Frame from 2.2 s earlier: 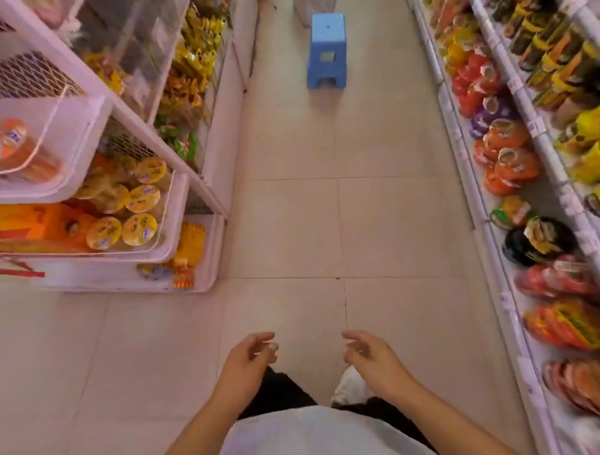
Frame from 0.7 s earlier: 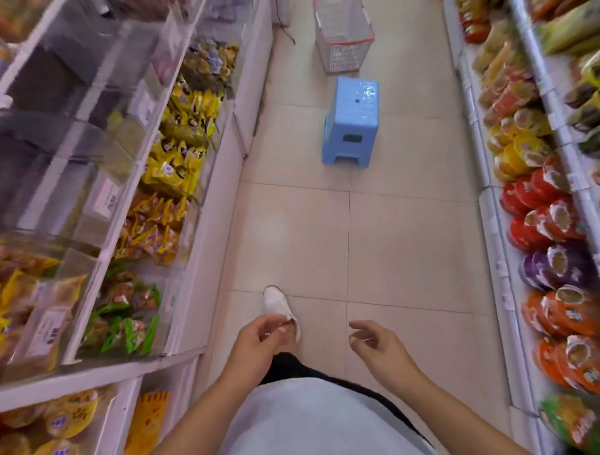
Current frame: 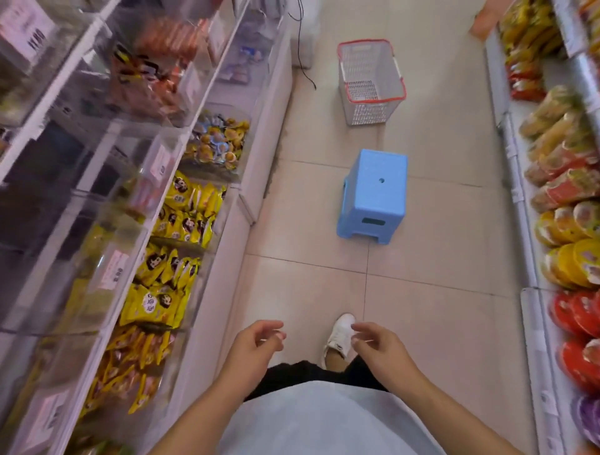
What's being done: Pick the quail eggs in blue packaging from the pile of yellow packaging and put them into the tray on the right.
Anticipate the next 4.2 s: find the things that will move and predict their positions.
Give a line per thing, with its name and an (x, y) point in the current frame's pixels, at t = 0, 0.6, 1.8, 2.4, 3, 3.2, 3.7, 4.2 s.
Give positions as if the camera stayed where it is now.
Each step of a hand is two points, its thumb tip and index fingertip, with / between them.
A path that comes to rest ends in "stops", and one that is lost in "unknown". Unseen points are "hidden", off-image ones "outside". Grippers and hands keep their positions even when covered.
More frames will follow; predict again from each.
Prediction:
blue quail egg packet: hidden hidden hidden hidden hidden hidden (232, 106) (228, 92)
blue quail egg packet: hidden hidden hidden hidden (222, 153) (219, 155) (227, 125) (235, 97)
left hand: (280, 335)/(285, 327) (293, 176)/(297, 170) (250, 72)/(249, 69) (235, 117)/(228, 120) (228, 150)/(220, 148) (225, 151)/(217, 149) (231, 110)/(221, 106) (223, 150)/(213, 146)
right hand: (355, 342)/(349, 329) (345, 189)/(342, 184) (270, 37)/(265, 44) (258, 92)/(247, 98) (233, 134)/(221, 131) (230, 127)/(221, 126) (224, 105)/(223, 110) (225, 96)/(224, 96)

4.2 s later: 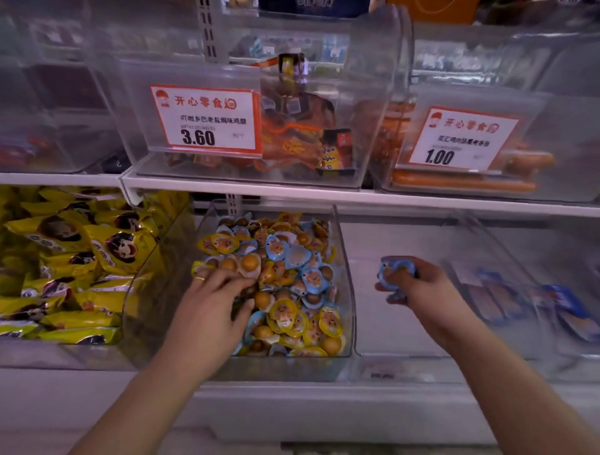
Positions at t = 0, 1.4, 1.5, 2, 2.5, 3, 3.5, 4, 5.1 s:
blue quail egg packet: (396, 272) hidden hidden hidden (441, 352) stops
blue quail egg packet: (397, 295) hidden hidden hidden (364, 339) stops
blue quail egg packet: hidden hidden hidden (372, 267) (405, 310) stops
blue quail egg packet: hidden hidden hidden hidden hidden (303, 264) (305, 302) (358, 266) (375, 267)
left hand: (249, 310)/(251, 286) (269, 257)/(283, 245) (267, 240)/(275, 227) (387, 287)/(363, 222) (313, 285)/(317, 261) (287, 294)/(287, 281) (302, 302)/(313, 269) (313, 297)/(309, 273) (330, 270)/(317, 260)
right hand: (388, 272)/(379, 267) (304, 262)/(305, 262) (316, 251)/(317, 255) (365, 240)/(349, 245) (401, 276)/(396, 258) (309, 297)/(313, 253) (313, 285)/(301, 273) (338, 260)/(337, 263) (360, 253)/(349, 254)

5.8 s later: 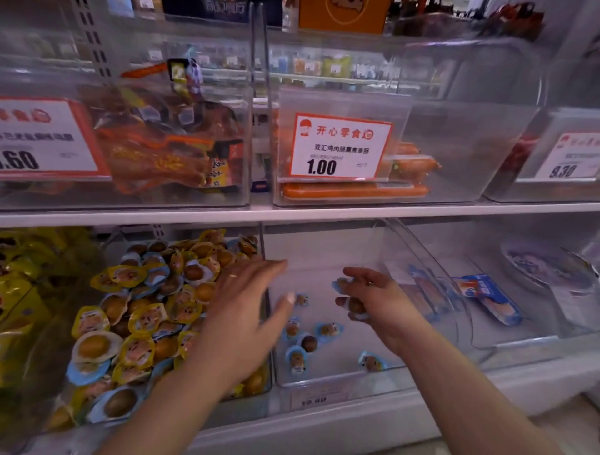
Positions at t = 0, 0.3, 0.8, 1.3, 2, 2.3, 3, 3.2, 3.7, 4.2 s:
blue quail egg packet: hidden hidden hidden (242, 283) (262, 264) (298, 286) (279, 287) (290, 279) (363, 289) hidden
left hand: (292, 294)/(287, 257) (229, 309)/(234, 299) (173, 328)/(179, 317) (210, 338)/(210, 316) (196, 307)/(201, 294) (253, 351)/(234, 322) (240, 258)/(241, 252) (304, 287)/(301, 253) (283, 298)/(284, 279) (87, 325)/(106, 308)
right hand: (338, 284)/(340, 273) (355, 262)/(339, 258) (224, 335)/(223, 295) (223, 334)/(239, 301) (247, 275)/(246, 260) (286, 294)/(285, 283) (279, 269)/(266, 268) (293, 259)/(260, 261) (356, 269)/(353, 275) (326, 267)/(305, 260)

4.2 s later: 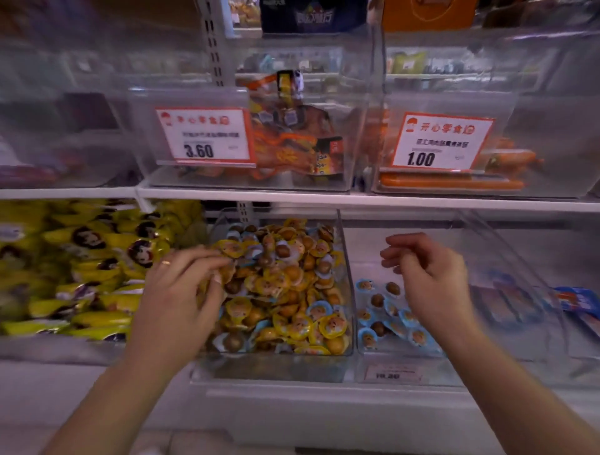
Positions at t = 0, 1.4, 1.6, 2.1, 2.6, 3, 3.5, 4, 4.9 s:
blue quail egg packet: hidden (245, 345) (238, 342) (291, 284) (409, 283) hidden hidden hidden hidden
left hand: (218, 277)/(227, 267) (254, 336)/(228, 325) (249, 335)/(221, 329) (295, 287)/(287, 273) (292, 299)/(296, 277) (270, 303)/(280, 290) (197, 339)/(208, 332) (181, 334)/(204, 329) (189, 287)/(206, 271)
right hand: (407, 253)/(387, 245) (261, 334)/(251, 311) (265, 329)/(265, 317) (289, 260)/(271, 264) (396, 266)/(387, 264) (415, 243)/(404, 244) (231, 367)/(217, 329) (210, 344)/(222, 344) (247, 286)/(239, 268)

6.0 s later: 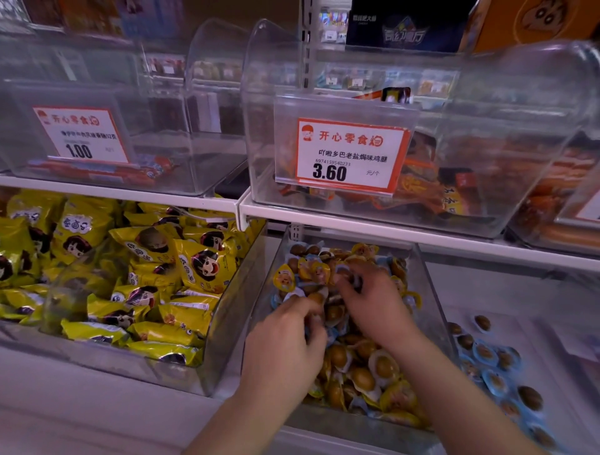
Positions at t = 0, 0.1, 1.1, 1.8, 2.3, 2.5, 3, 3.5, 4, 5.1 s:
blue quail egg packet: (345, 276) (356, 272) (455, 313) hidden hidden hidden hidden hidden hidden hidden
blue quail egg packet: hidden hidden hidden hidden hidden hidden hidden (336, 323) (366, 321) (510, 328)
blue quail egg packet: hidden hidden hidden hidden hidden hidden hidden hidden (311, 313) (510, 337)
left hand: (322, 317)/(324, 307) (337, 322)/(327, 307) (441, 339)/(431, 286) (335, 330)/(338, 312) (332, 345)/(326, 313) (334, 353)/(330, 311) (321, 342)/(325, 331) (318, 344)/(317, 334) (319, 311)/(322, 309) (395, 338)/(387, 310)
right hand: (335, 277)/(334, 281) (347, 274)/(344, 273) (444, 287)/(434, 290) (438, 294)/(427, 281) (405, 360)/(388, 334) (401, 359)/(388, 340) (386, 331)/(361, 308) (330, 328)/(329, 303) (356, 329)/(358, 323) (491, 299)/(484, 302)

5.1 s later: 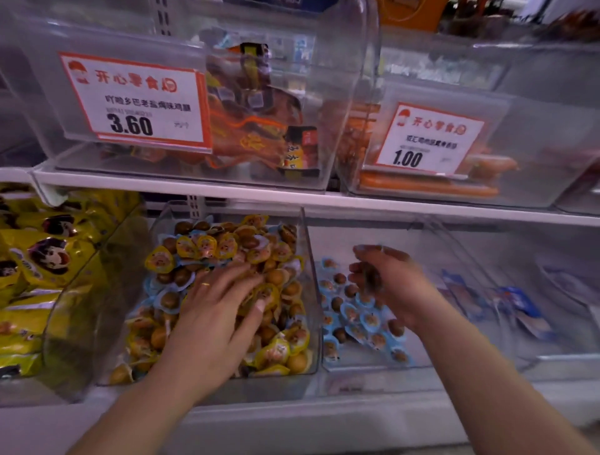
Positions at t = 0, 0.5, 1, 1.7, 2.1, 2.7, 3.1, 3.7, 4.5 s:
blue quail egg packet: hidden hidden hidden hidden (208, 289) (206, 289) (182, 266) (311, 283) hidden
blue quail egg packet: hidden hidden hidden hidden (232, 281) (233, 284) (229, 260) hidden hidden
left hand: (262, 300)/(265, 275) (282, 324)/(290, 295) (168, 320)/(167, 307) (181, 308)/(176, 290) (207, 288)/(198, 296) (209, 282)/(209, 273) (178, 258)/(174, 256) (292, 303)/(301, 259) (255, 311)/(266, 299)
right hand: (356, 251)/(353, 254) (360, 240)/(343, 235) (187, 297)/(185, 254) (201, 283)/(201, 272) (241, 278)/(233, 266) (222, 280)/(228, 265) (227, 253)/(236, 253) (297, 250)/(294, 247) (377, 248)/(359, 242)

